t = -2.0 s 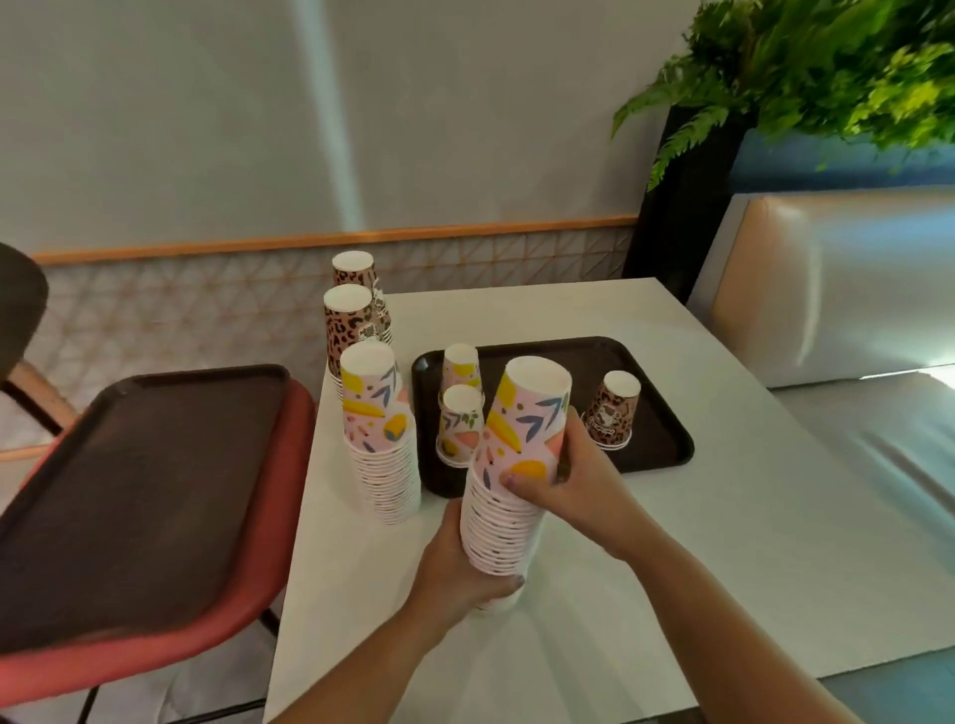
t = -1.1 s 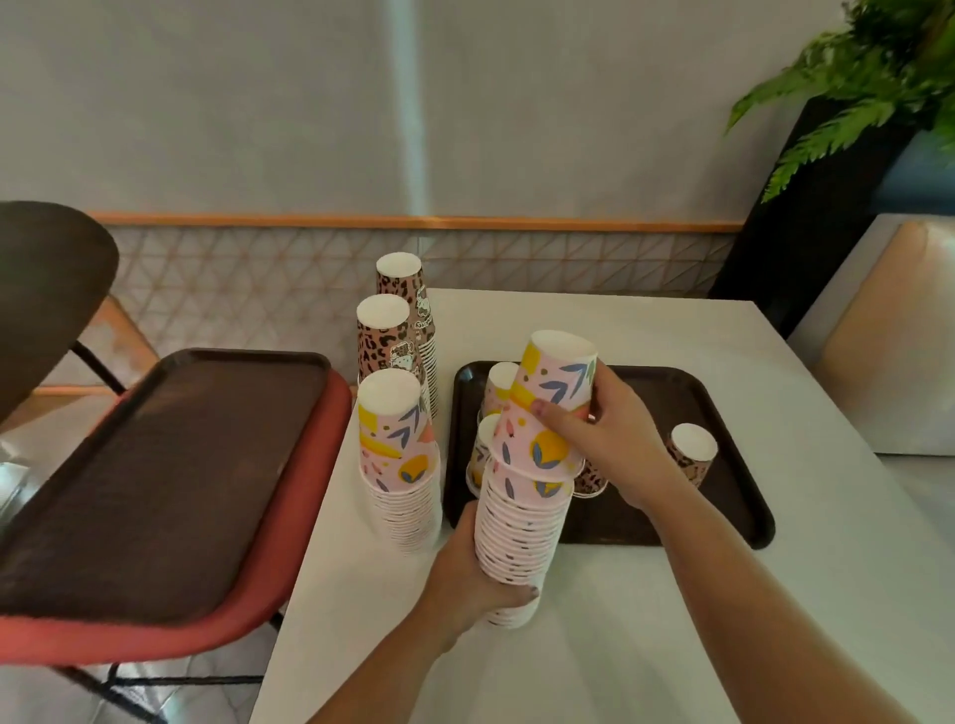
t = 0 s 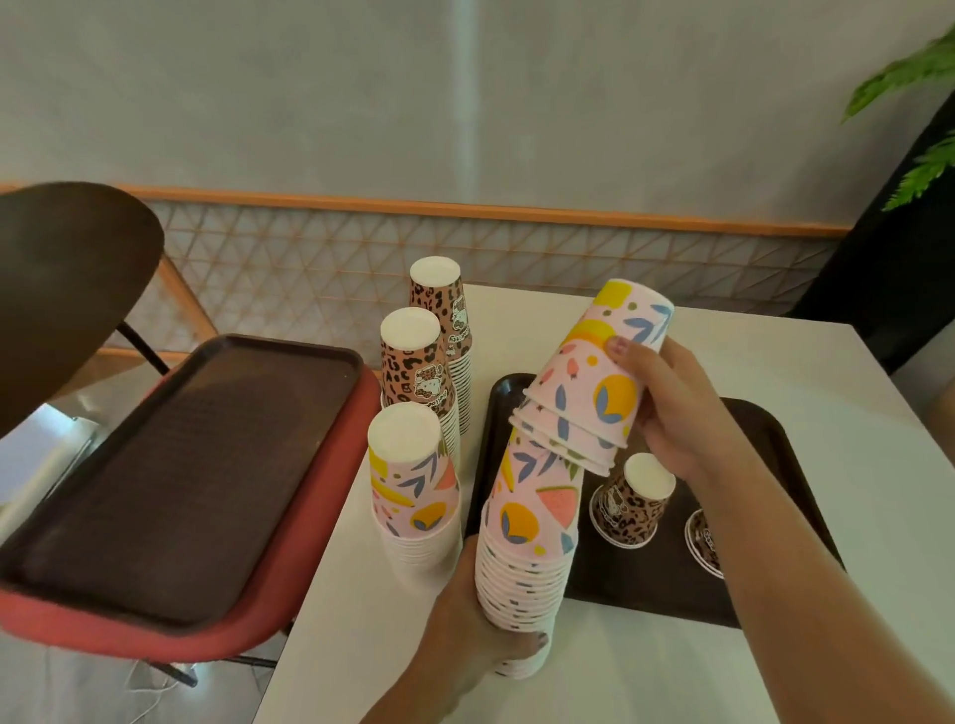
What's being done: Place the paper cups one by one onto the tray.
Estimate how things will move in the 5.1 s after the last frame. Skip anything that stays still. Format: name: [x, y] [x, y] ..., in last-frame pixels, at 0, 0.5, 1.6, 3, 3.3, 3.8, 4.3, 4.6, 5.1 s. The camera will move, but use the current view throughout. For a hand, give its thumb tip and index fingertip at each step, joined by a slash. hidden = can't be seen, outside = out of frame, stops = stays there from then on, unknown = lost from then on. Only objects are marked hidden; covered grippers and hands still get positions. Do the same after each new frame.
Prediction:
stack of pink fruit-print paper cups: [528, 545] [516, 543] [549, 583] [557, 605] [551, 565] [541, 555] [565, 557] [562, 618] [549, 563]
small bunch of pink fruit-print cups: [594, 373] [582, 351] [542, 410] hidden hidden hidden hidden hidden hidden
small bunch of pink fruit-print cups: [534, 497] [520, 494] [595, 418] [551, 411] [551, 411] hidden hidden hidden hidden
small bunch of pink fruit-print cups: hidden hidden [558, 537] [607, 476] [642, 348] [566, 371] [574, 417] stops
small bunch of pink fruit-print cups: hidden hidden hidden hidden [556, 523] [544, 515] [575, 509] [588, 502] [621, 328]
left hand: [550, 640]/[509, 534] [550, 629]/[491, 520] [581, 656]/[540, 540] [590, 659]/[551, 541] [585, 662]/[540, 554] [569, 646]/[530, 549] [601, 651]/[551, 523] [608, 662]/[553, 523] [592, 648]/[538, 539]
right hand: [598, 349]/[586, 331] [567, 339]/[599, 316] [592, 391]/[596, 368] [584, 438]/[597, 388] [640, 318]/[646, 313] [550, 362]/[591, 317] [558, 511]/[569, 432] [571, 494]/[586, 431] [624, 302]/[622, 297]

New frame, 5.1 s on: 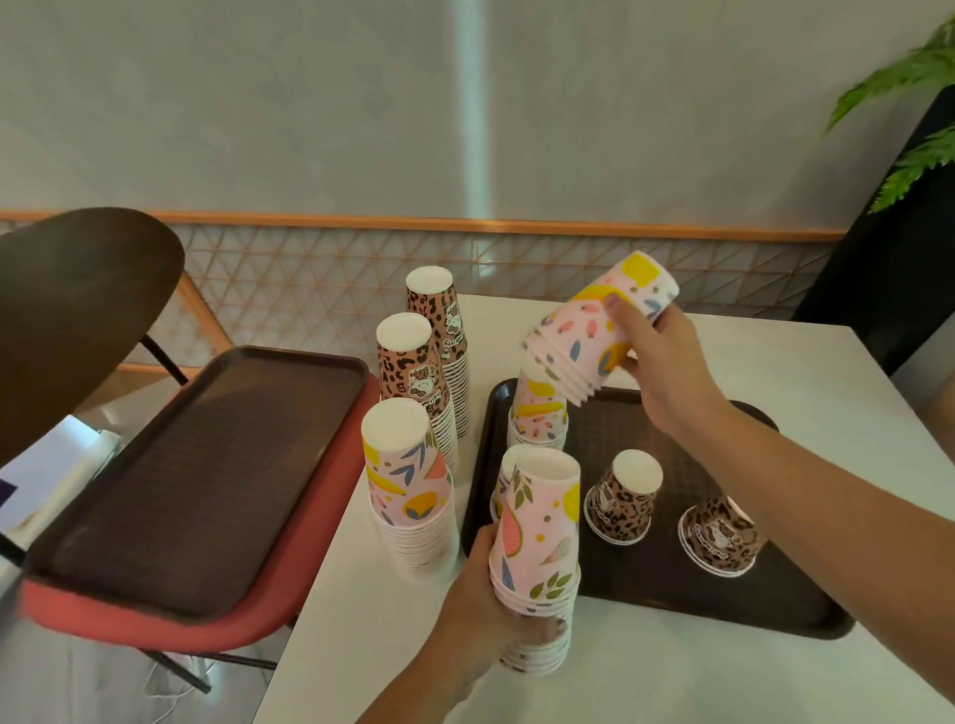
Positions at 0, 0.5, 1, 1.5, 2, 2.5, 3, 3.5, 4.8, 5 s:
stack of pink fruit-print paper cups: [537, 552] [534, 546] [555, 548] [545, 594] [529, 545] [541, 537] [557, 539] [536, 549] [539, 537] [536, 541]
small bunch of pink fruit-print cups: [600, 327] [553, 357] [534, 385] [534, 385] [534, 385] hidden hidden hidden hidden hidden
small bunch of pink fruit-print cups: [537, 525] [534, 515] [558, 525] [565, 485] [578, 304] [533, 381] stops
small bunch of pink fruit-print cups: hidden hidden hidden hidden [530, 519] [542, 510] [559, 498] [608, 305] [545, 307] [534, 314]
left hand: [576, 630]/[528, 530] [571, 619]/[525, 524] [591, 623]/[547, 511] [582, 626]/[543, 535] [561, 609]/[521, 539] [577, 608]/[533, 531] [603, 621]/[550, 516] [570, 608]/[531, 538] [575, 600]/[537, 519] [580, 607]/[536, 527]
right hand: [601, 303]/[601, 299] [538, 352]/[573, 313] [541, 523]/[555, 430] [553, 470]/[570, 418] [563, 307]/[604, 280] [557, 414]/[574, 364] [538, 518]/[555, 459] [581, 320]/[614, 298] [538, 296]/[570, 257] [518, 314]/[564, 264]

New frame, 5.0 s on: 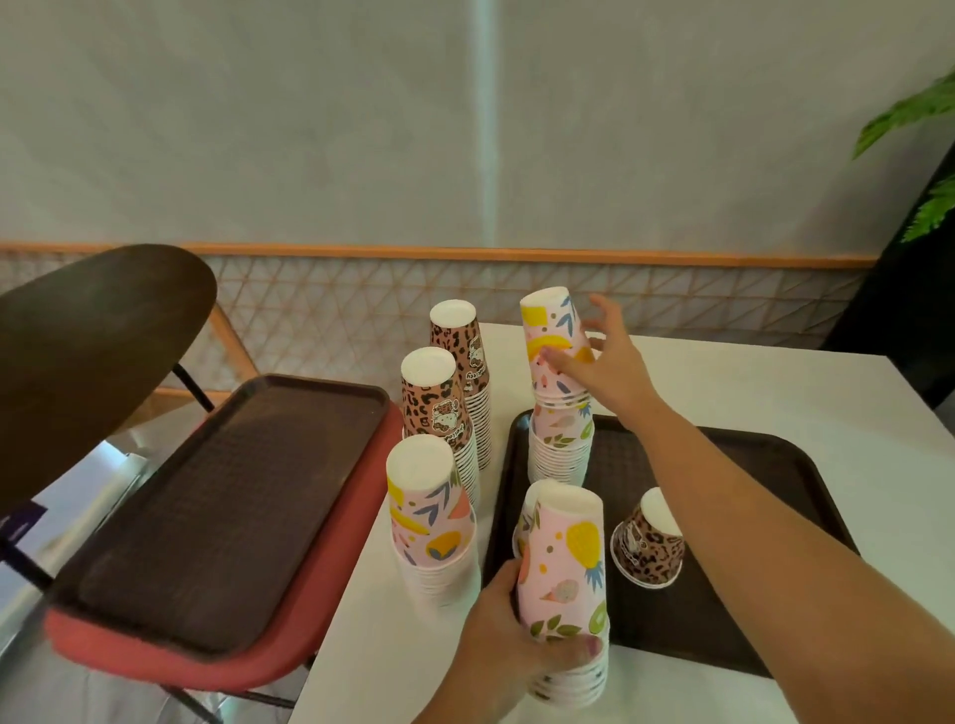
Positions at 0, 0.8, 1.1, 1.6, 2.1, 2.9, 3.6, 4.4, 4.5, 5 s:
stack of pink fruit-print paper cups: [564, 585] [605, 554] [604, 622] [576, 572] [582, 538] [582, 536] [584, 529] [599, 252] [590, 251] [571, 353]
small bunch of pink fruit-print cups: [558, 346] [564, 398] [564, 398] [564, 398] hidden hidden hidden hidden hidden hidden
small bunch of pink fruit-print cups: [564, 563] [604, 530] [621, 507] [600, 304] [562, 382] [562, 382] [562, 382] hidden hidden hidden
small bunch of pink fruit-print cups: hidden hidden hidden [578, 558] [582, 523] [593, 490] [627, 253] hidden hidden hidden
left hand: [613, 660]/[563, 569] [658, 638]/[593, 526] [657, 668]/[591, 531] [611, 644]/[568, 556] [622, 602]/[565, 517] [637, 586]/[569, 490] [619, 597]/[568, 521] [635, 303]/[562, 250] [626, 303]/[562, 253] [595, 394]/[556, 355]
right hand: [543, 347]/[588, 296] [571, 546]/[590, 475] [592, 505]/[613, 455] [568, 310]/[617, 275] [585, 472]/[605, 413] [570, 522]/[590, 460] [584, 281]/[632, 242] [576, 298]/[602, 232] [571, 297]/[595, 230] [554, 385]/[571, 335]

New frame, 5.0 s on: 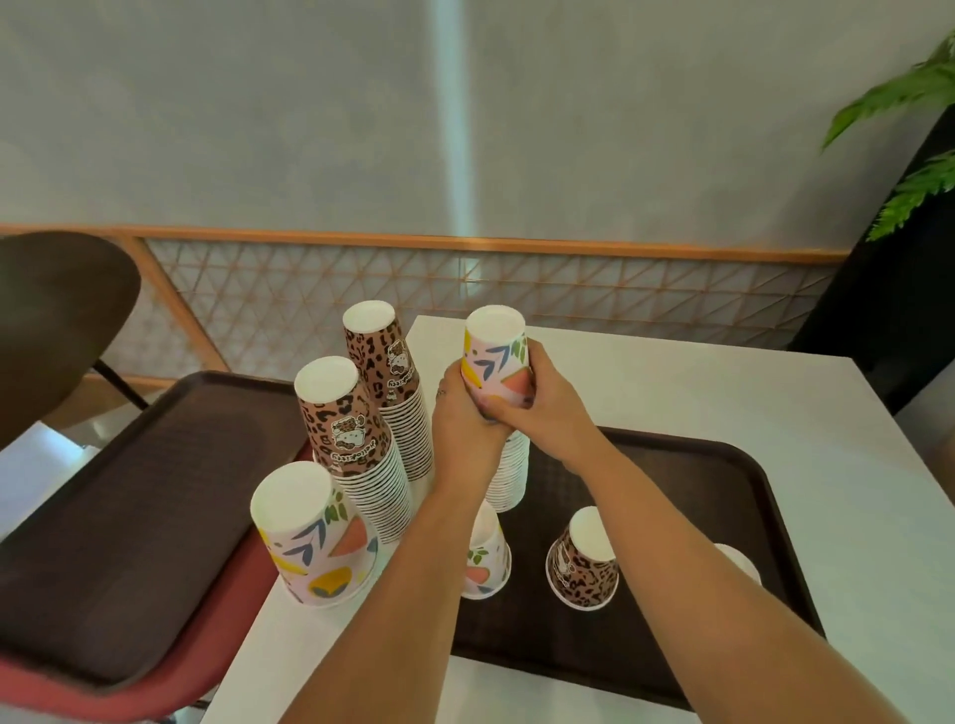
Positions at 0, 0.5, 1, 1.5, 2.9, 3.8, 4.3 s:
stack of pink fruit-print paper cups: [316, 537] [316, 537] [315, 565] [336, 581] [355, 576] [335, 639] [348, 577]
small bunch of pink fruit-print cups: hidden hidden [332, 523] [378, 533] [502, 470] [460, 529] [441, 556]
small bunch of pink fruit-print cups: hidden hidden hidden hidden [383, 523] [363, 531] [485, 466]
left hand: [522, 408]/[484, 364] [463, 634]/[417, 584] [372, 655]/[315, 551] [341, 698]/[350, 581] [367, 681]/[351, 575] [372, 697]/[361, 576] [369, 672]/[343, 578]
right hand: [475, 399]/[498, 343] [474, 478]/[506, 417] [269, 607]/[345, 495] [299, 604]/[357, 540] [475, 465]/[525, 442] [344, 541]/[376, 490] [456, 467]/[507, 441]

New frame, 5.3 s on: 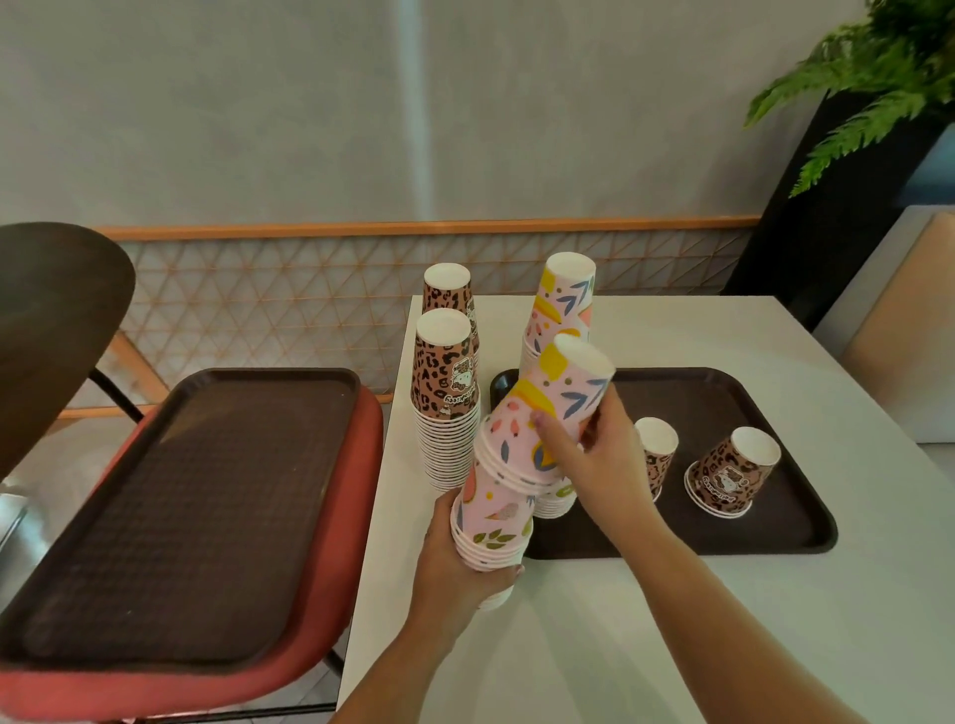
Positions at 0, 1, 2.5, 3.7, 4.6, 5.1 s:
stack of pink fruit-print paper cups: [491, 530] [495, 485] [503, 478] [504, 473] [503, 491] [502, 480]
small bunch of pink fruit-print cups: [543, 413] [564, 429] hidden hidden hidden hidden
small bunch of pink fruit-print cups: [492, 515] [497, 463] [569, 420] hidden hidden hidden
small bunch of pink fruit-print cups: hidden hidden [504, 461] [574, 403] [574, 403] hidden
small bunch of pink fruit-print cups: hidden hidden hidden [503, 459] [587, 349] [576, 403]
left hand: [531, 575]/[488, 496] [534, 545]/[483, 472] [549, 542]/[493, 463] [542, 523]/[494, 451] [540, 549]/[487, 468] [541, 536]/[485, 460]
right hand: [530, 421]/[556, 384] [468, 496]/[500, 422] [475, 495]/[514, 408] [496, 479]/[531, 388] [549, 374]/[607, 309] [540, 426]/[590, 368]

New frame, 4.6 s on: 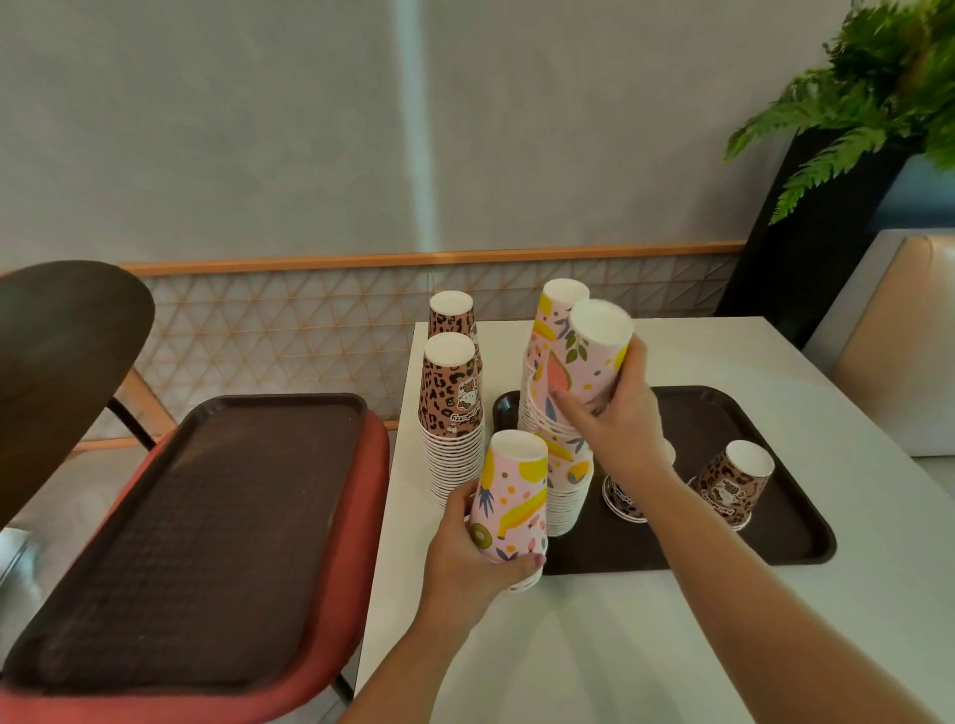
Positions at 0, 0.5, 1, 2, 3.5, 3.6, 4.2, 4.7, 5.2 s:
stack of pink fruit-print paper cups: [509, 505] [508, 493] [519, 481] [506, 480] [497, 481] [499, 474] [592, 319] [575, 396] [578, 392]
small bunch of pink fruit-print cups: [583, 366] [574, 416] [574, 416] hidden hidden hidden hidden hidden hidden
small bunch of pink fruit-print cups: [509, 496] [507, 486] [518, 474] [572, 397] [556, 452] hidden hidden hidden hidden
small bunch of pink fruit-print cups: hidden hidden hidden [505, 476] [583, 385] [571, 409] hidden hidden hidden
left hand: [545, 560]/[492, 483] [546, 546]/[491, 474] [544, 540]/[519, 471] [548, 548]/[494, 471] [542, 537]/[495, 471] [544, 531]/[496, 462] [615, 384]/[572, 323] [596, 451]/[552, 396] [487, 473]/[428, 449]
right hand: [549, 391]/[601, 330] [542, 438]/[586, 384] [490, 483]/[528, 410] [542, 415]/[592, 351] [543, 423]/[593, 364] [537, 439]/[586, 378] [554, 367]/[590, 305] [548, 435]/[573, 383] [494, 423]/[526, 365]

